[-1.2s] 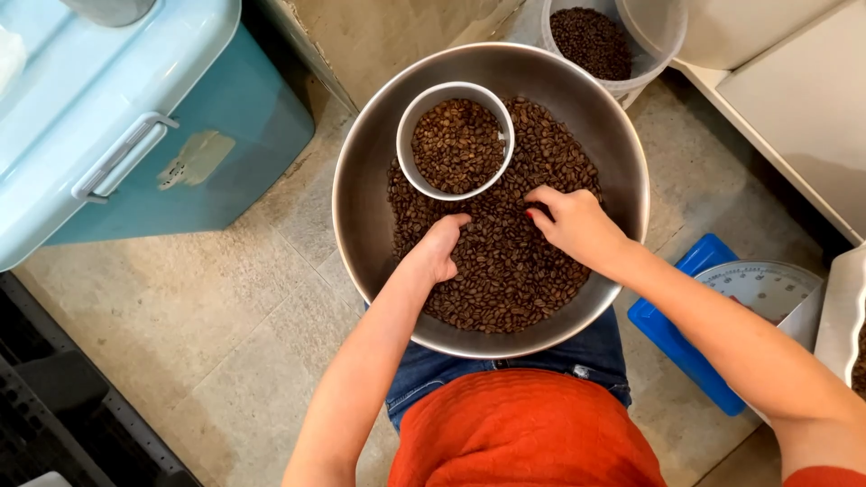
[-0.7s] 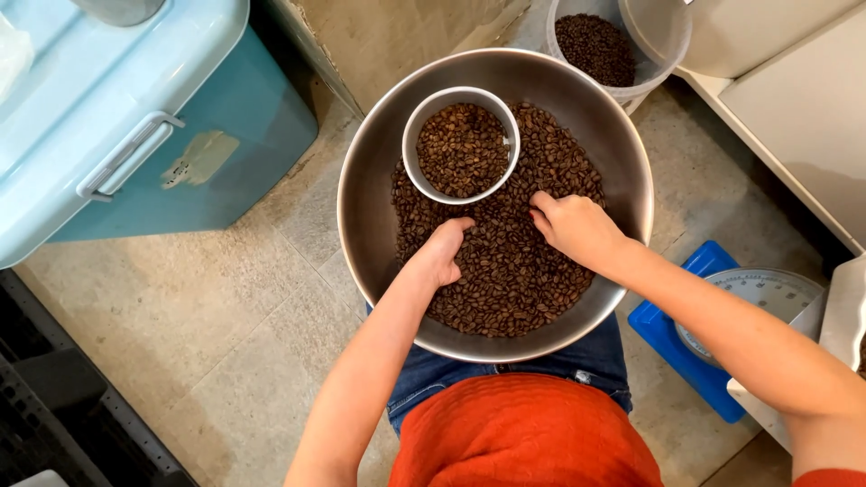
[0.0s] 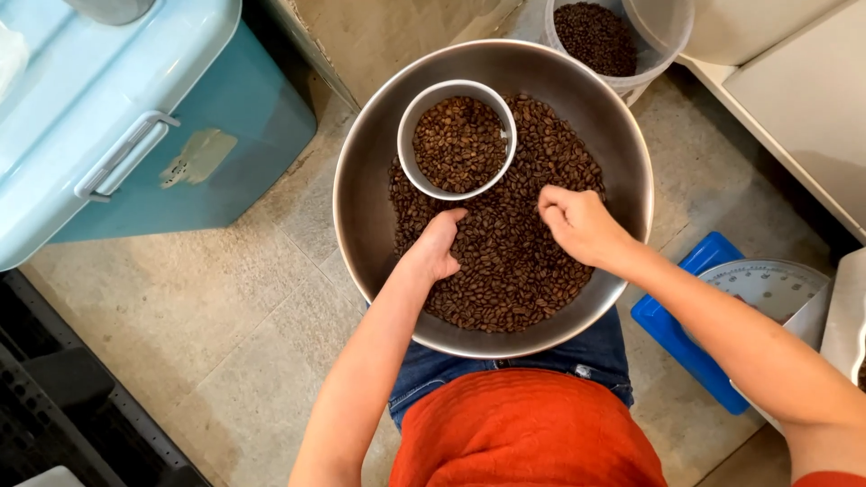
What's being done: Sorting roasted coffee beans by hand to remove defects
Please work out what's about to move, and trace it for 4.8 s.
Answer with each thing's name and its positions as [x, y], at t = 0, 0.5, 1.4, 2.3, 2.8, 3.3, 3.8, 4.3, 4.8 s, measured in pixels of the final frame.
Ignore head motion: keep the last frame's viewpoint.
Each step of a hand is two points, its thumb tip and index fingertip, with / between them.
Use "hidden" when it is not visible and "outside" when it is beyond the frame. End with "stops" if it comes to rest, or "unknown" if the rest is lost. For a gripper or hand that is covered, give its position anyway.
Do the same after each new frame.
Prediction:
roasted coffee bean: hidden [494, 238] [499, 187] hidden hidden hidden hidden hidden hidden
left hand: [467, 211]/[484, 221] [469, 210]/[484, 220] [464, 211]/[479, 214] [457, 204]/[444, 217] [459, 206]/[453, 215] [463, 208]/[455, 220] [463, 212]/[474, 225] [468, 214]/[480, 230] [466, 216]/[483, 231]
right hand: [553, 210]/[540, 221] [507, 233]/[493, 233] [505, 187]/[504, 195] [533, 212]/[518, 206] [524, 247]/[511, 241] [531, 244]/[523, 242] [533, 242]/[519, 234] [492, 261]/[481, 248] [494, 263]/[482, 250]

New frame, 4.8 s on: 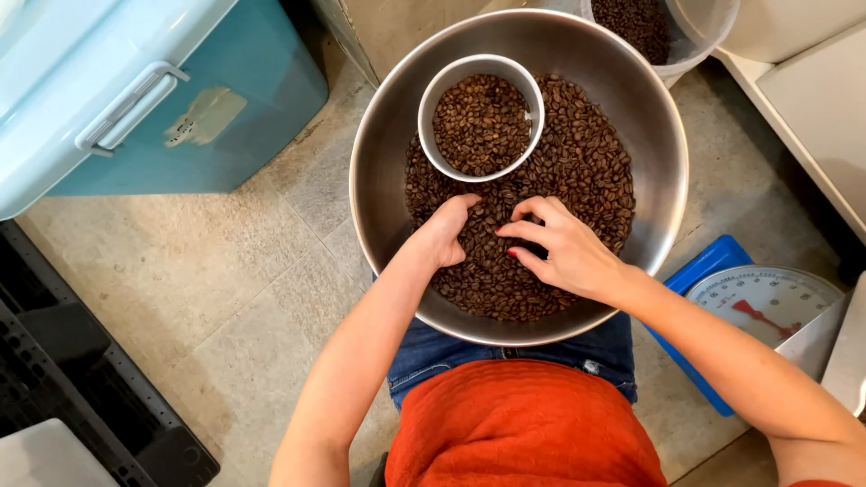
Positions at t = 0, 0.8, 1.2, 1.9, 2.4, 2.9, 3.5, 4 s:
roasted coffee bean: hidden hidden [489, 230] [488, 133] hidden hidden hidden hidden
right hand: [511, 248]/[500, 233] [517, 226]/[507, 229] [502, 233]/[487, 226] [499, 130]/[477, 124] [548, 179]/[533, 175] [505, 249]/[499, 249] [488, 265]/[493, 265] [525, 244]/[500, 244]

